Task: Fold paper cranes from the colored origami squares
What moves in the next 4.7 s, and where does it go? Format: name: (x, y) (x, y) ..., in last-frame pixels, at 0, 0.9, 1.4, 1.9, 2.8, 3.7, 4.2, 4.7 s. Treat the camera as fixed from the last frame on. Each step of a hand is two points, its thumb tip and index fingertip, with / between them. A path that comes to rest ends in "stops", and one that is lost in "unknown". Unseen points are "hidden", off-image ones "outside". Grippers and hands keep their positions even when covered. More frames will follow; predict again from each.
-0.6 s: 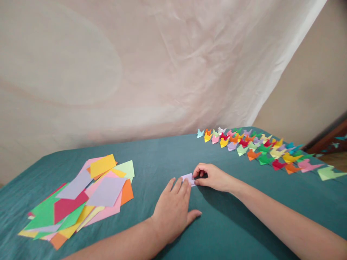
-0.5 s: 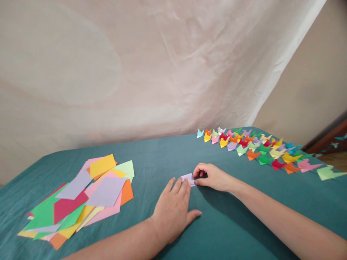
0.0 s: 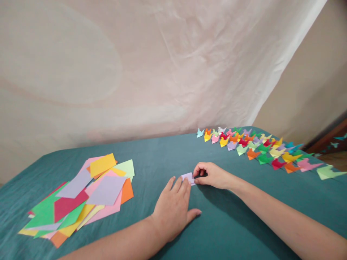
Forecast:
left hand: (203, 212)/(192, 185) (194, 194)/(192, 185) (188, 181)/(190, 182) (189, 181)/(188, 182) (188, 180)/(188, 181) (188, 180)/(188, 181) (187, 180)/(188, 181) (185, 179)/(188, 180)
right hand: (196, 182)/(195, 178) (196, 182)/(195, 178) (197, 182)/(195, 178) (197, 182)/(195, 178) (197, 182)/(195, 178) (201, 185)/(193, 187) stops

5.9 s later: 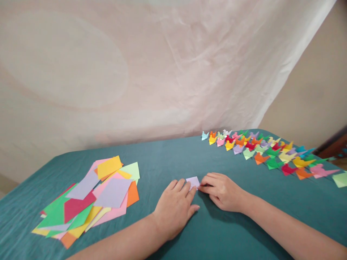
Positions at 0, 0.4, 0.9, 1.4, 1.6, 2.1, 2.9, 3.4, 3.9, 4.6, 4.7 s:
left hand: (200, 207)/(197, 190) (201, 211)/(197, 190) (202, 209)/(197, 189) (198, 206)/(193, 188) (197, 204)/(191, 188) (196, 201)/(195, 185) (200, 208)/(198, 189) (199, 207)/(198, 189) (200, 208)/(194, 188) (193, 197)/(194, 181) (192, 197)/(194, 181)
right hand: (208, 191)/(199, 192) (208, 192)/(199, 192) (203, 192)/(199, 192) (203, 191)/(201, 193) (203, 191)/(202, 193) (203, 192)/(202, 193) (213, 180)/(202, 183) (207, 185)/(193, 184) (208, 186)/(194, 184) (204, 192)/(196, 189) (203, 193)/(195, 187)

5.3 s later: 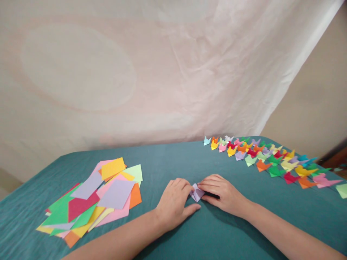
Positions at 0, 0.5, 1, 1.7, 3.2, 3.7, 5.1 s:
left hand: (200, 208)/(195, 194) (199, 207)/(198, 194) (195, 201)/(198, 196) (193, 195)/(196, 197) (192, 198)/(197, 194) (194, 212)/(196, 195) (196, 214)/(197, 195)
right hand: (204, 198)/(197, 191) (204, 197)/(199, 193) (204, 197)/(199, 193) (202, 194)/(201, 196) (199, 189)/(200, 192) stops

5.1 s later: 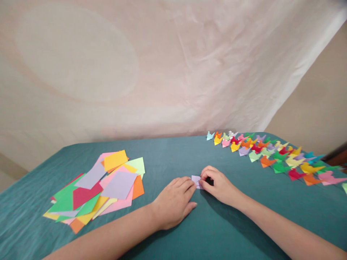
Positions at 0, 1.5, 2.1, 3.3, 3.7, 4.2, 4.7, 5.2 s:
left hand: (198, 206)/(199, 188) (199, 207)/(201, 187) (199, 207)/(200, 188) (192, 197)/(197, 183) (191, 194)/(200, 185) (191, 197)/(199, 186) (197, 205)/(198, 186) (193, 201)/(195, 193)
right hand: (203, 181)/(204, 184) (209, 182)/(201, 182) (209, 187)/(198, 186) (210, 192)/(198, 184) stops

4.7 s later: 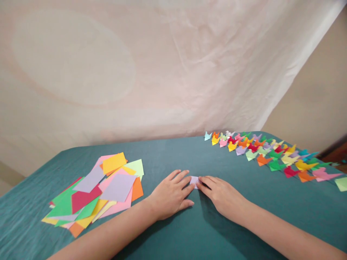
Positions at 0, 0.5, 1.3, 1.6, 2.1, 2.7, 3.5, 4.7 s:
left hand: (195, 205)/(197, 186) (192, 201)/(193, 193) (193, 201)/(198, 186) (195, 202)/(199, 186) (195, 204)/(197, 187) (194, 202)/(196, 189) (188, 193)/(192, 187) (190, 181)/(188, 184)
right hand: (209, 191)/(197, 185) (208, 190)/(197, 186) (208, 189)/(197, 187) (207, 189)/(197, 187) (211, 187)/(199, 185) (210, 184)/(198, 181) (197, 183)/(197, 179) (200, 184)/(199, 185)

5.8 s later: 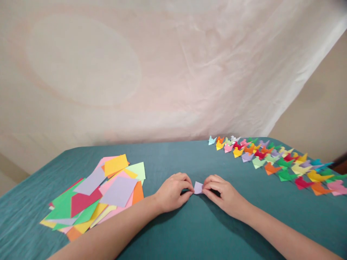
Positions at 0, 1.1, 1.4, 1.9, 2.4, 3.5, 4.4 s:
left hand: (192, 193)/(195, 194) (203, 212)/(201, 193) (206, 217)/(201, 195) stops
right hand: (206, 191)/(204, 195) (205, 189)/(205, 192) (205, 189)/(204, 192) (206, 189)/(205, 190) (210, 195)/(202, 193) stops

